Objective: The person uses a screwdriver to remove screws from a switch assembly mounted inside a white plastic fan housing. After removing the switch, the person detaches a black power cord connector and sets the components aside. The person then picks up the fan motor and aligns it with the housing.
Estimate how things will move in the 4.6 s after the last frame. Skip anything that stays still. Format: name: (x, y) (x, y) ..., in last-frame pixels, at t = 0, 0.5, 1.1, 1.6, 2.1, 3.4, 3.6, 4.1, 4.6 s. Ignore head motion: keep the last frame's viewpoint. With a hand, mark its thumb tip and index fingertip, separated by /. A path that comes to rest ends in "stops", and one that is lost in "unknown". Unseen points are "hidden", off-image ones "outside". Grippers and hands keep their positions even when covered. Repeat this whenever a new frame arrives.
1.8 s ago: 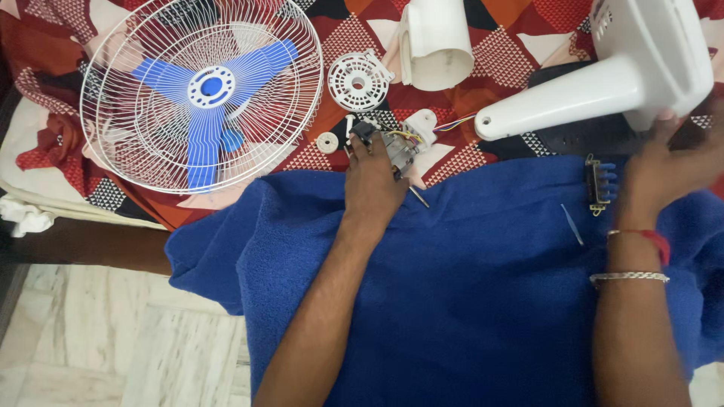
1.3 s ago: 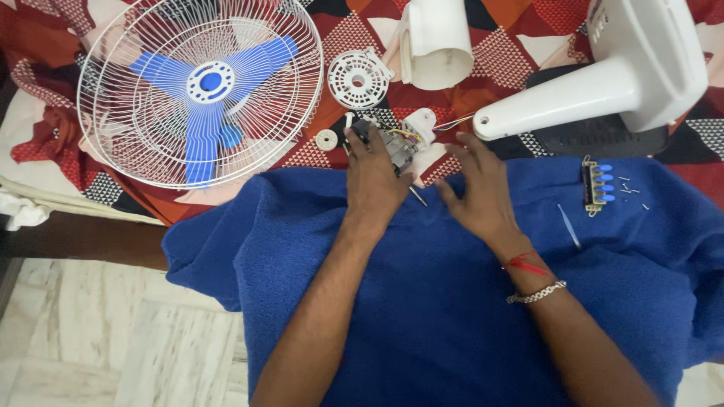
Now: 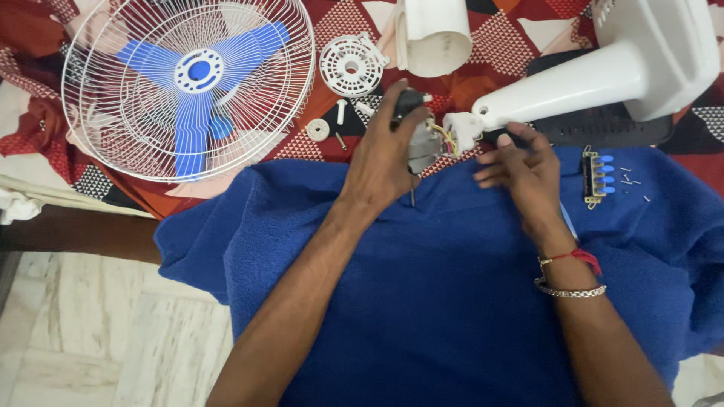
grey metal fan motor with wires and white bracket: (421, 142) (444, 155) (446, 168) (438, 172) (437, 169) (440, 168) stops
white plastic fan stand housing: (620, 67) (641, 69) (640, 71) (629, 71) stops
left hand: (415, 184)/(426, 112) (433, 200)/(456, 129) (450, 197)/(436, 138) (440, 200)/(427, 147) (437, 200)/(425, 145) (442, 193)/(424, 144) (444, 192)/(423, 142) (440, 194)/(426, 135) (438, 194)/(428, 138)
right hand: (502, 141)/(509, 125) (508, 141)/(515, 120) (512, 135)/(504, 123) (499, 142)/(492, 141) (509, 166)/(520, 153) (477, 169)/(509, 152) (472, 164)/(505, 152) (477, 174)/(505, 154) (466, 162)/(493, 152)

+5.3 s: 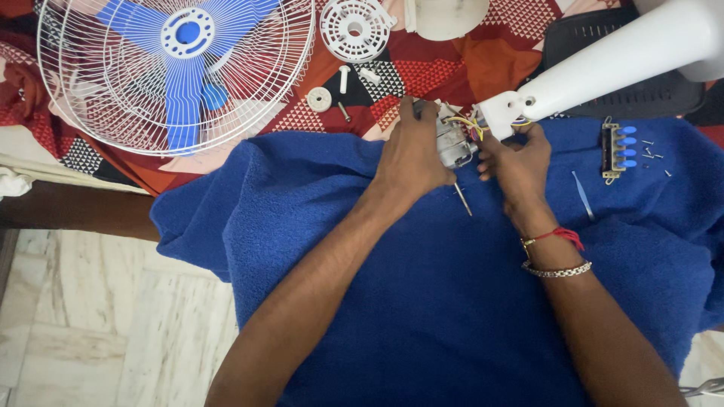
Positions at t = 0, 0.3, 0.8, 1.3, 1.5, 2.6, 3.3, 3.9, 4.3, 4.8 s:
left hand: (450, 181)/(431, 105) (444, 175)/(432, 107) (442, 177)/(428, 108) (443, 176)/(427, 109) (440, 169)/(428, 107) stops
right hand: (482, 136)/(503, 125) (476, 141)/(501, 120) (487, 147)/(500, 116) (479, 135)/(492, 123) (477, 145)/(493, 120) (475, 146)/(488, 117) (475, 136)/(500, 113) (479, 143)/(491, 119) (473, 141)/(499, 110) (475, 138)/(500, 114)

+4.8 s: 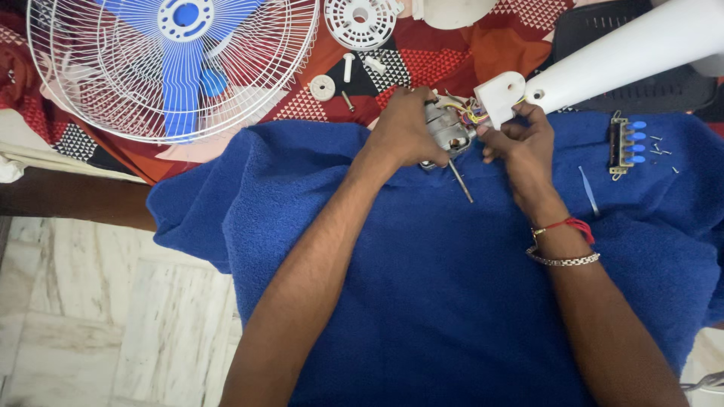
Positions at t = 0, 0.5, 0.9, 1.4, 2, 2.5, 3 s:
grey metal fan motor with wires and white bracket: (447, 129) (450, 128) (458, 123) (462, 130) (466, 102) (461, 98) (462, 133)
left hand: (441, 163)/(428, 100) (447, 161)/(437, 97) (460, 136)/(444, 91) (455, 102)/(454, 134) (457, 150)/(469, 62) (469, 129)/(452, 53) (446, 89)/(457, 114)
right hand: (480, 131)/(506, 107) (485, 126)/(515, 105) (505, 117)/(533, 88) (509, 112)/(541, 84) (510, 109)/(538, 89) (515, 104)/(550, 81) (518, 106)/(554, 87)

